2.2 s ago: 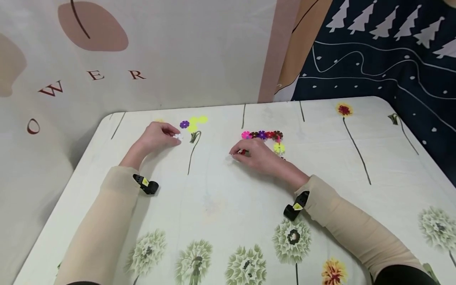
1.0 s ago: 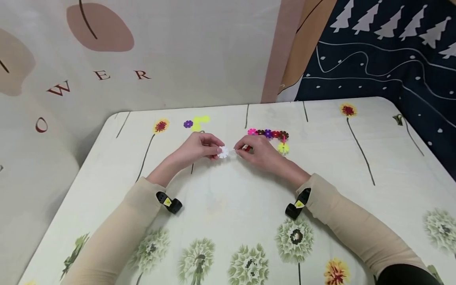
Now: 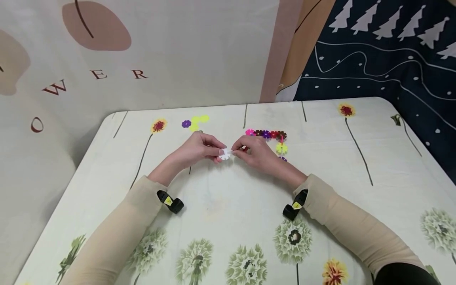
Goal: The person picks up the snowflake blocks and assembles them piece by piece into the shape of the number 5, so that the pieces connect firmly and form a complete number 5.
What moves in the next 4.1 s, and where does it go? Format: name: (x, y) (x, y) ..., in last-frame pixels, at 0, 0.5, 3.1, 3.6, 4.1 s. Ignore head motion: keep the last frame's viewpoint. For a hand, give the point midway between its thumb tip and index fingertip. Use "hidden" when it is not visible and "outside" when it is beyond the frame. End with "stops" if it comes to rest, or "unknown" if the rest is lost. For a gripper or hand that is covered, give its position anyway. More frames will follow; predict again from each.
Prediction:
purple snowflake block: (186, 124) (186, 124) hidden (183, 132) (208, 145)

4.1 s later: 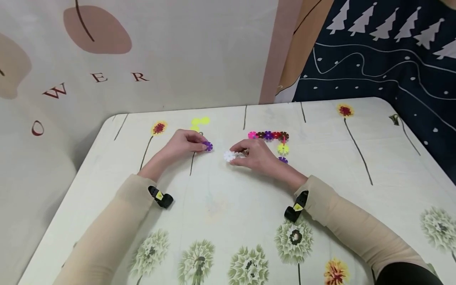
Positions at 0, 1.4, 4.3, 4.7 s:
white snowflake block: (229, 157) (231, 159) (235, 166) (236, 167)
purple snowflake block: (208, 146) (225, 155) (229, 158) (229, 158)
yellow snowflake block: (196, 122) (196, 122) (192, 127) (214, 147)
left hand: (197, 146) (212, 156) (181, 125) (204, 145)

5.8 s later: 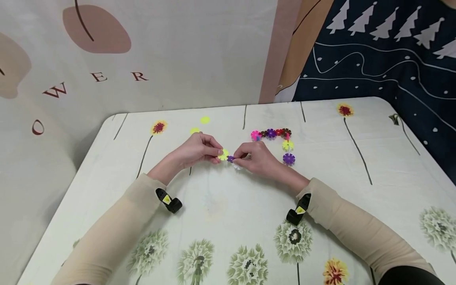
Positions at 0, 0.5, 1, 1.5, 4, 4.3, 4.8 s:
yellow snowflake block: (195, 131) (195, 131) (195, 131) (195, 131) hidden (211, 145) (218, 150)

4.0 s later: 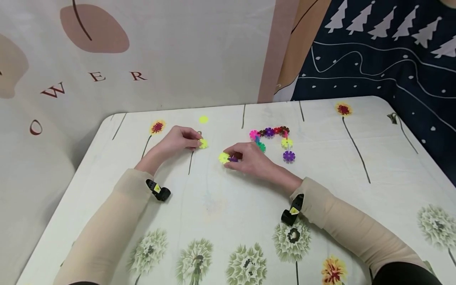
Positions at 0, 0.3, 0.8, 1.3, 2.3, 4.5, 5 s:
multicolored snowflake block chain: (269, 132) (269, 132) (269, 132) (269, 132) (263, 128) (250, 122) (242, 122)
purple snowflake block: (234, 159) (234, 159) (234, 159) (233, 160) (235, 161) (243, 162) (243, 161)
yellow snowflake block: (224, 158) (224, 158) (224, 158) (223, 160) (225, 163) (233, 170) (233, 169)
yellow snowflake block: hidden (209, 145) (217, 150) (218, 152) (221, 156) (226, 165) (225, 165)

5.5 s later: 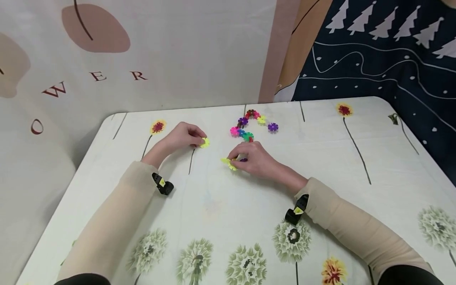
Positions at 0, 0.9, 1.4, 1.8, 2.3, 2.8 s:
yellow snowflake block: (204, 142) (218, 158) (223, 159) (223, 159) (225, 157) hidden
left hand: (195, 140) (208, 155) (212, 156) (213, 154) (215, 153) unknown

